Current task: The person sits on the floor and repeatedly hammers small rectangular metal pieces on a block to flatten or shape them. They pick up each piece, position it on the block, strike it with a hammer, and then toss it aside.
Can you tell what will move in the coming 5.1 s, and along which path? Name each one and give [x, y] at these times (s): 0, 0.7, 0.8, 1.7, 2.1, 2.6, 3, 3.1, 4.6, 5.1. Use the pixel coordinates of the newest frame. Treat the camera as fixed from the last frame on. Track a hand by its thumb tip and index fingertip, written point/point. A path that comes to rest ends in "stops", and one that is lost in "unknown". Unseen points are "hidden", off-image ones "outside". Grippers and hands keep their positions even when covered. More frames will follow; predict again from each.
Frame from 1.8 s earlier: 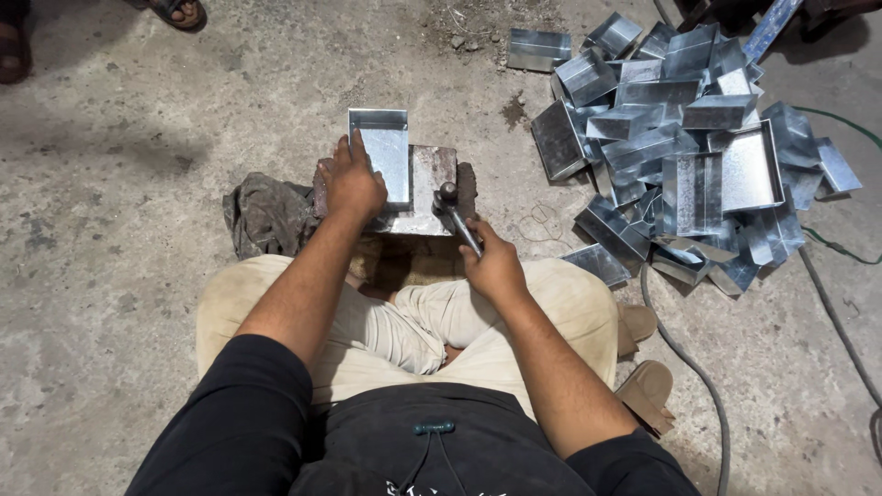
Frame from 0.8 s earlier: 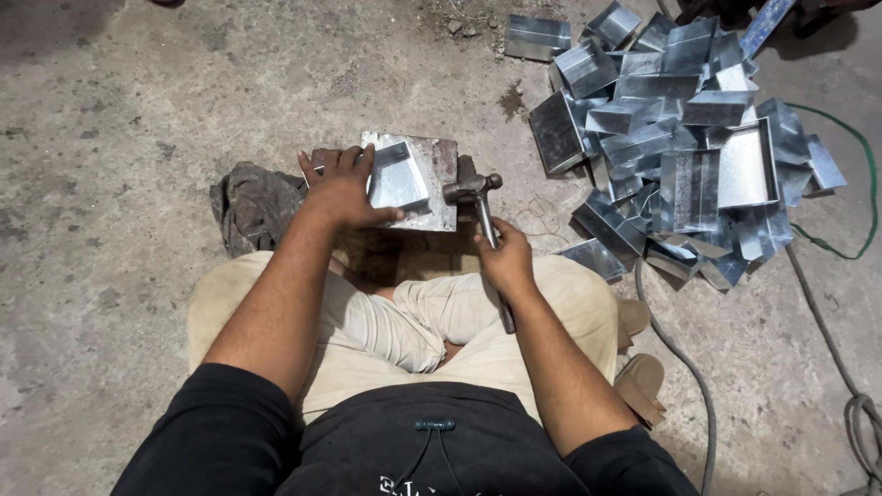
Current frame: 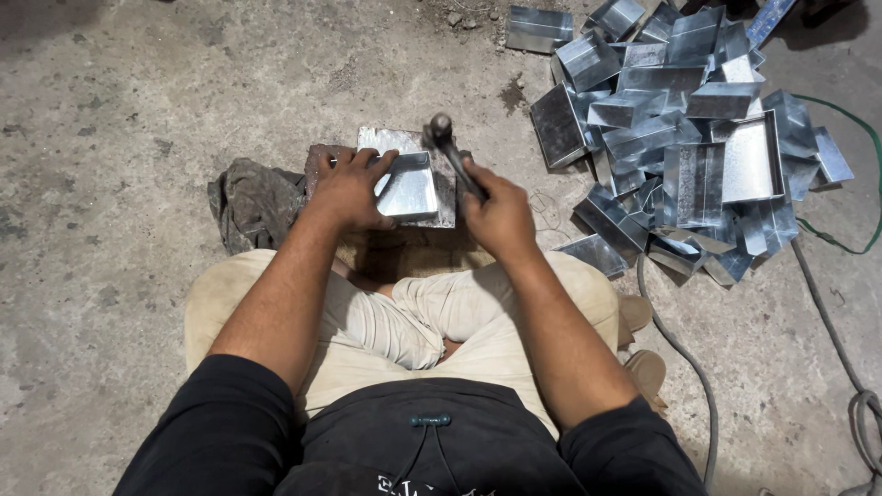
ball-peen hammer: [456, 163] [473, 185] [495, 163] [703, 109] [474, 204] [539, 143] [488, 165] [503, 166] [464, 237] [464, 237]
rectangular sheet-metal tray: [386, 187] [388, 173] [390, 172] [369, 207] [366, 189] [392, 140] [398, 139] [395, 139] [379, 191] [379, 191]
left hand: [389, 231]/[395, 151] [387, 220]/[386, 141] [389, 215]/[387, 138] [384, 185]/[373, 191] [380, 176]/[350, 151] [409, 187]/[356, 108] [409, 187]/[358, 110] [407, 186]/[356, 109] [387, 150]/[344, 98] [374, 146]/[352, 105]
right hand: [469, 197]/[468, 165] [483, 225]/[486, 189] [499, 205]/[509, 170] [628, 169]/[665, 148] [480, 237]/[484, 207] [532, 194]/[546, 159] [501, 205]/[510, 173] [503, 212]/[514, 178] [662, 108]/[639, 73] [551, 140]/[539, 103]

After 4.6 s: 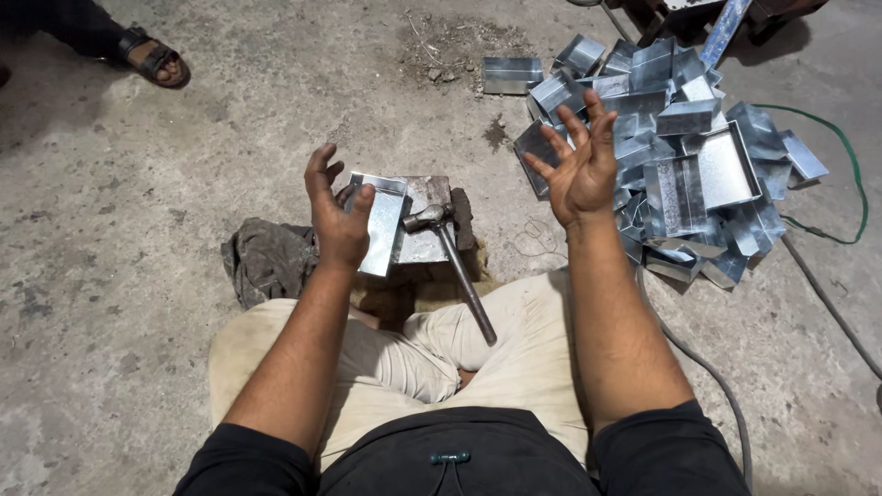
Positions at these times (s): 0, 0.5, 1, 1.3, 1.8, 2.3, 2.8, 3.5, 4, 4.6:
ball-peen hammer: [453, 258] [453, 258] [453, 258] [453, 258] [453, 258] [453, 258] [454, 251] [522, 162] [380, 179] [421, 169]
rectangular sheet-metal tray: [375, 225] [375, 225] [375, 225] [375, 225] [375, 225] [375, 225] [364, 217] [400, 207] [393, 217] [393, 211]
left hand: [371, 187]/[328, 146] [359, 185]/[336, 151] [410, 205]/[391, 170] [357, 190]/[317, 162] [361, 198]/[340, 194] [328, 193]/[307, 194] [352, 198]/[340, 196] [385, 210]/[370, 187] stops
right hand: [613, 121]/[592, 92] [518, 160]/[506, 129] [451, 205]/[448, 173] [469, 208]/[469, 183] [440, 221]/[447, 217] [467, 234]/[485, 247] [449, 262]/[460, 243] [538, 210]/[540, 164] [430, 213]/[398, 175] [444, 214]/[445, 168]

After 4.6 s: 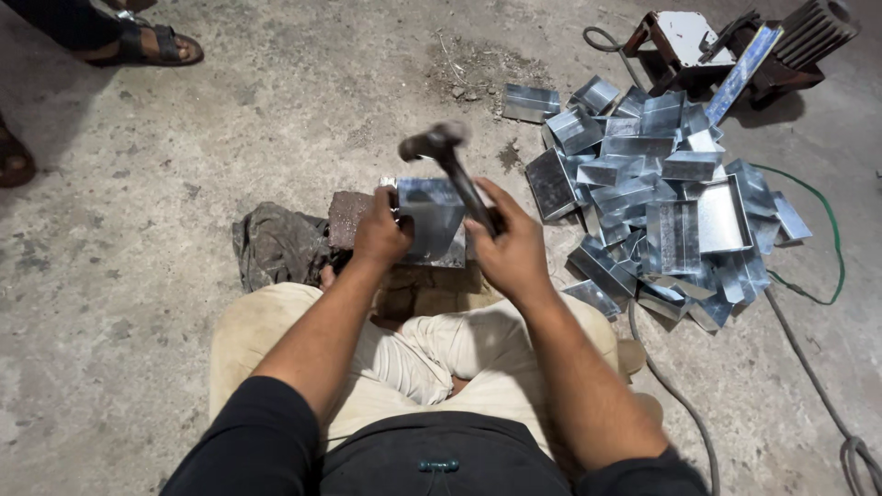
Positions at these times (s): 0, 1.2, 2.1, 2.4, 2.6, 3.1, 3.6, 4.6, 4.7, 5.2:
ball-peen hammer: [460, 180] [476, 238] [473, 257] [475, 258] [487, 258] [597, 114] [444, 157] [449, 178] [464, 175] [518, 214]
rectangular sheet-metal tray: [429, 216] [388, 225] [403, 249] [407, 245] [415, 220] [434, 214] [430, 212] [431, 209] [434, 208] [395, 205]
left hand: [408, 219]/[393, 194] [386, 221]/[412, 192] [393, 229]/[380, 215] [388, 228]/[396, 216] [384, 214]/[383, 186] [406, 218]/[399, 192] [411, 218]/[400, 191] [412, 217]/[401, 189] [412, 216]/[401, 190] [395, 210]/[413, 190]
right hand: [472, 227]/[479, 184] [473, 257]/[478, 237] [473, 275]/[478, 250] [473, 277]/[478, 251] [483, 275]/[487, 248] [575, 166]/[601, 147] [450, 186]/[448, 148] [460, 209]/[461, 180] [466, 205]/[473, 177] [511, 234]/[526, 209]

